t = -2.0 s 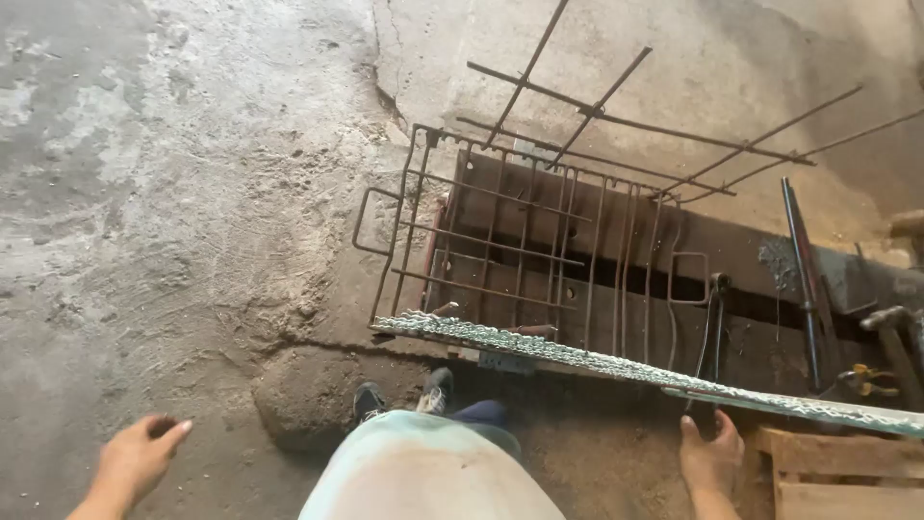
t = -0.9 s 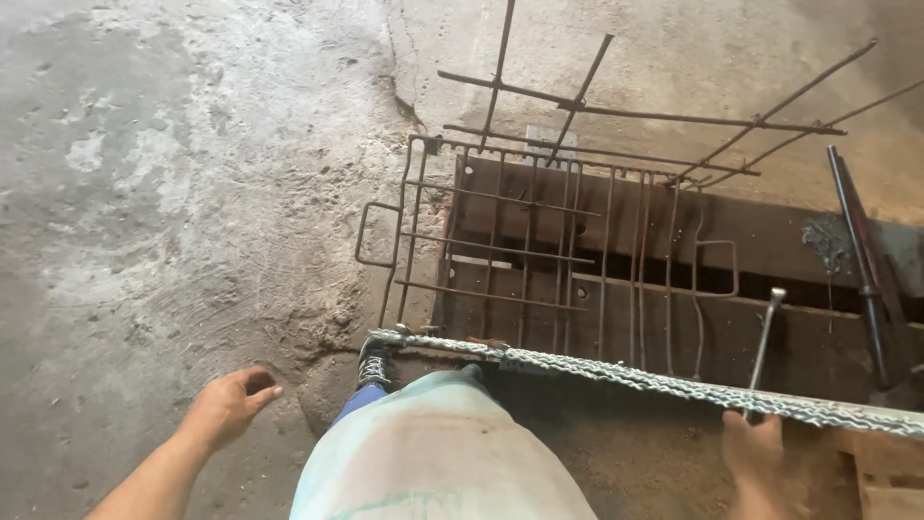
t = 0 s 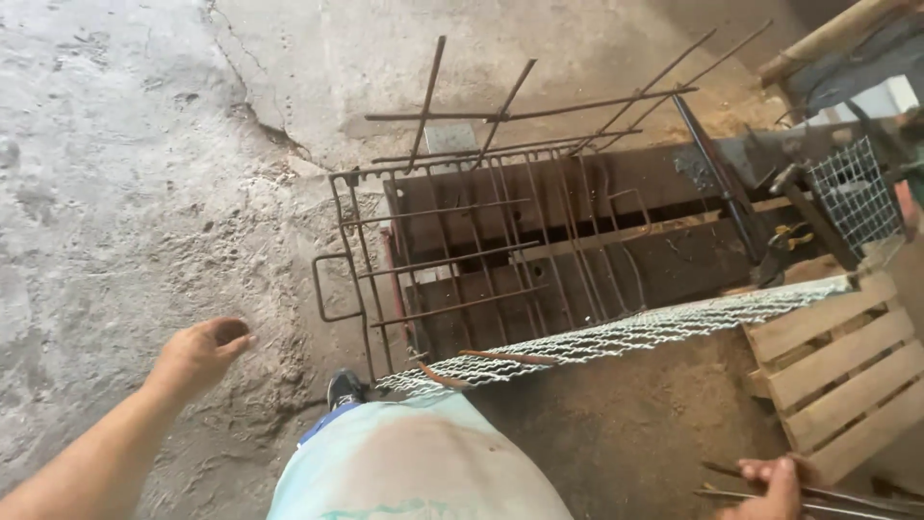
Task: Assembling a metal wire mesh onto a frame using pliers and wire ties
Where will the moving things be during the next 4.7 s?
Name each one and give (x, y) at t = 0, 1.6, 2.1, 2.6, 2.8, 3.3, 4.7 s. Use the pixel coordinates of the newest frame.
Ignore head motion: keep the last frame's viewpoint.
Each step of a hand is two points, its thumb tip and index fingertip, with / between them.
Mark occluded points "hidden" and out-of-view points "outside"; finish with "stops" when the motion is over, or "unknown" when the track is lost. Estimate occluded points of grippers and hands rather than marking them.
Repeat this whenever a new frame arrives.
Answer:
long-handled steel pliers: (823, 500) hidden hidden (310, 456) (322, 415) (321, 323) (418, 186)
left hand: (257, 339)/(250, 330) (233, 311)/(245, 293) (281, 238)/(289, 234) (270, 207)/(280, 208) (273, 212)/(286, 211) (247, 169)/(266, 172) (218, 110)/(235, 113)

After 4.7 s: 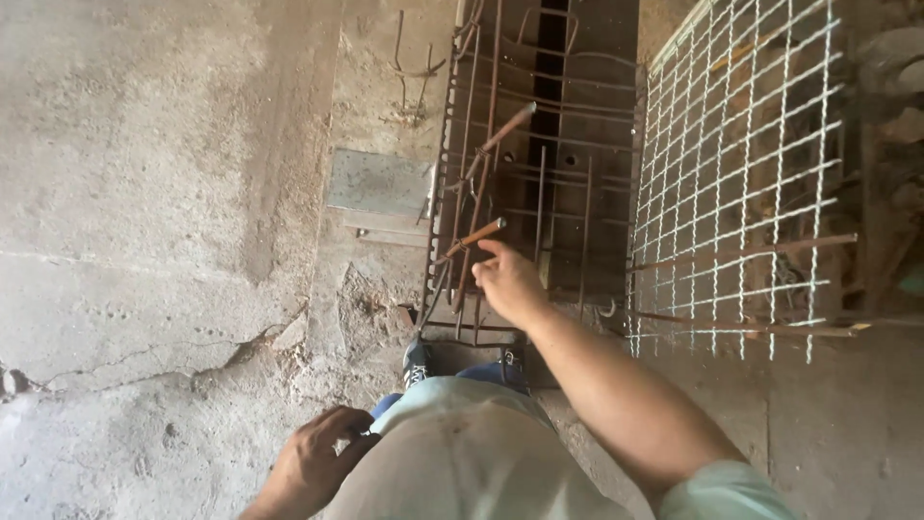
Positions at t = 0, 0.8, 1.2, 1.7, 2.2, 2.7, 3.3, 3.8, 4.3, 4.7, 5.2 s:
short thin wire tie: hidden hidden (463, 380) (454, 390) (491, 382) (528, 373) (542, 353) (552, 342) (556, 346) (554, 345) (547, 331)
left hand: (373, 441)/(371, 422) (454, 393)/(450, 375) (469, 390)/(466, 373) (457, 401)/(457, 384) (468, 388)/(468, 370) (523, 380)/(524, 372) (535, 361)/(536, 352) (521, 346)/(521, 344) (514, 337)/(516, 338) stops
right hand: (478, 267)/(479, 244) (572, 338)/(566, 330) (566, 346)/(559, 339) (553, 335)/(549, 333) (552, 336)/(547, 330) (536, 377)/(529, 363) (548, 362)/(541, 351) (580, 358)/(570, 350) (589, 372)/(579, 367) (585, 360)/(574, 353) (558, 333)/(558, 326)

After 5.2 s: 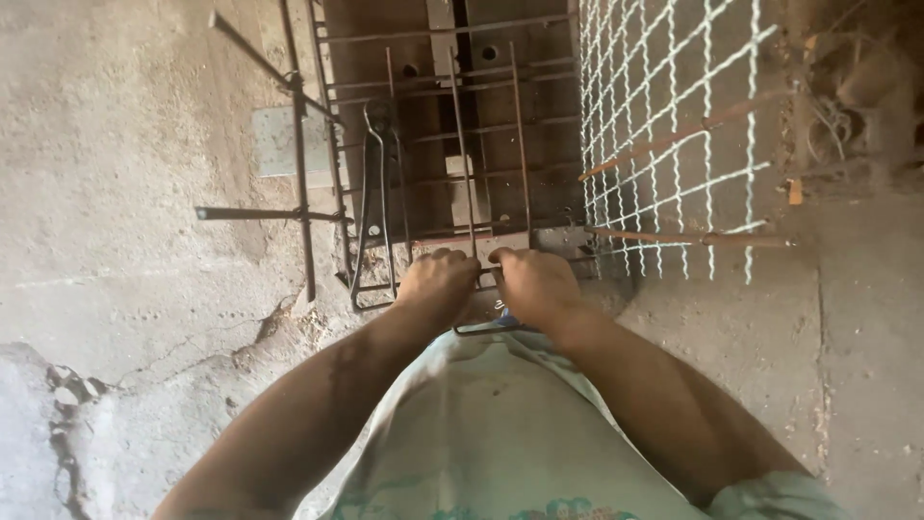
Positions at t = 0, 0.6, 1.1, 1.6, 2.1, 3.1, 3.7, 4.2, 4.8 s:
left hand: (461, 283)/(464, 284) (462, 266)/(466, 273) (469, 268)/(469, 273) (466, 267)/(464, 269) (476, 257)/(456, 248) (469, 258)/(462, 264) (468, 258)/(458, 262) (471, 266)/(459, 262) (460, 260)/(461, 267)
right hand: (493, 272)/(497, 262) (494, 269)/(495, 261) (492, 272)/(490, 267) (477, 259)/(476, 255) (477, 262)/(481, 256) (464, 288)/(475, 270) (466, 283)/(470, 271) (461, 282)/(472, 282) (470, 284)/(479, 296)

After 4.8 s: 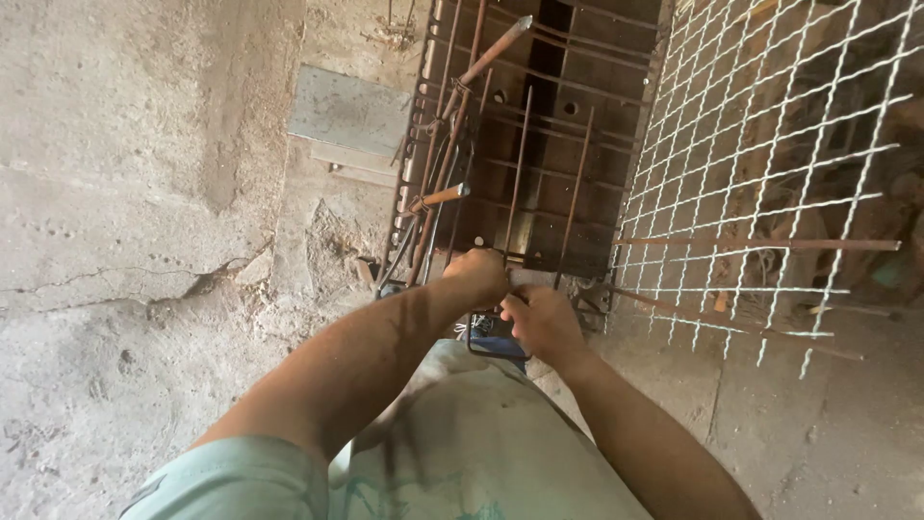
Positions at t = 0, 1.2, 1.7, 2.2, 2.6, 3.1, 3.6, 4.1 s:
left hand: (495, 282)/(490, 288) (502, 313)/(488, 308) (501, 309)/(494, 312) (504, 303)/(490, 310) (495, 300)/(488, 304) (475, 306)/(481, 304) (474, 299)/(474, 303) (491, 278)/(486, 288)
right hand: (507, 307)/(511, 320) (502, 300)/(502, 304) (509, 302)/(505, 307) (507, 295)/(504, 299) (510, 283)/(507, 287) (511, 282)/(508, 281) (517, 287)/(507, 284) (508, 299)/(506, 297)

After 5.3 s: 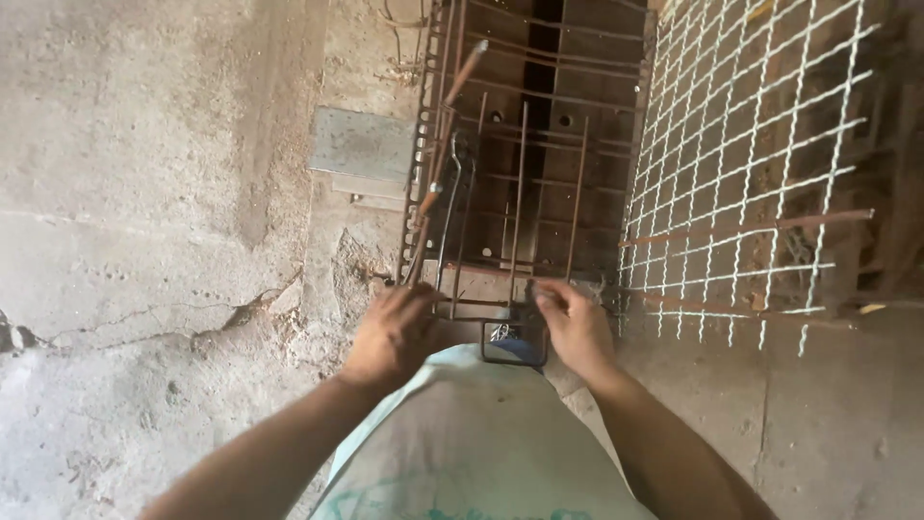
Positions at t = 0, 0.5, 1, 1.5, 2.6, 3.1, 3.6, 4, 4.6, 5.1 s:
long-handled steel pliers: (446, 217) (431, 228) (435, 226) (461, 263) (544, 297) (565, 335) (574, 363) (559, 376) (565, 373) (615, 315)
left hand: (440, 319)/(443, 302) (403, 312)/(392, 296) (412, 309)/(405, 300) (457, 300)/(460, 312) (476, 328)/(480, 317) (535, 277)/(525, 297) (529, 354)/(551, 339) (522, 415)/(542, 320) (501, 403)/(500, 371) (568, 337)/(545, 351)
right hand: (541, 302)/(538, 290) (534, 302)/(531, 288) (507, 325)/(503, 311) (474, 283)/(477, 273) (523, 358)/(534, 341) (571, 399)/(584, 348) (589, 404)/(602, 367) (580, 441)/(582, 390) (639, 494)/(679, 373) (697, 278)/(696, 250)

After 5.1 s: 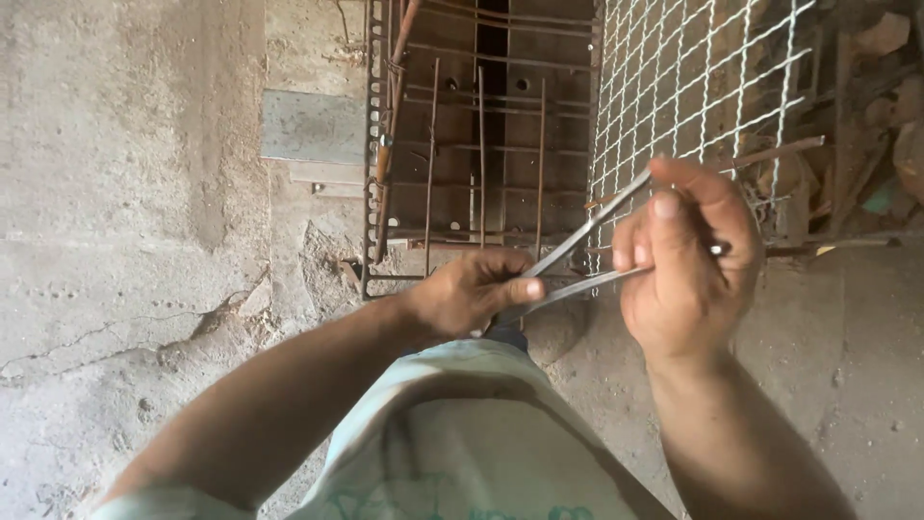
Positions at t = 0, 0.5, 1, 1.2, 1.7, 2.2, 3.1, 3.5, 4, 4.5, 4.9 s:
long-handled steel pliers: (585, 263) (564, 225) (569, 239) (572, 238) (564, 234) (565, 239) (560, 233) (542, 224) (518, 238) (490, 269) (439, 282)
left hand: (539, 288)/(518, 306) (546, 221)/(549, 241) (555, 228)/(544, 247) (562, 225)/(557, 240) (555, 225)/(549, 236) (554, 235)/(552, 237) (545, 227)/(551, 229) (517, 215)/(524, 198) (511, 274)/(519, 217) (499, 284)/(490, 271) (484, 278)/(490, 264)
right hand: (660, 205)/(657, 175) (636, 249)/(636, 209) (616, 276)/(620, 237) (620, 276)/(615, 235) (618, 254)/(612, 225) (622, 244)/(635, 213) (590, 204)/(619, 154) (539, 200)/(560, 176) (496, 215)/(530, 194) (462, 293)/(496, 214) (513, 279)/(506, 277)

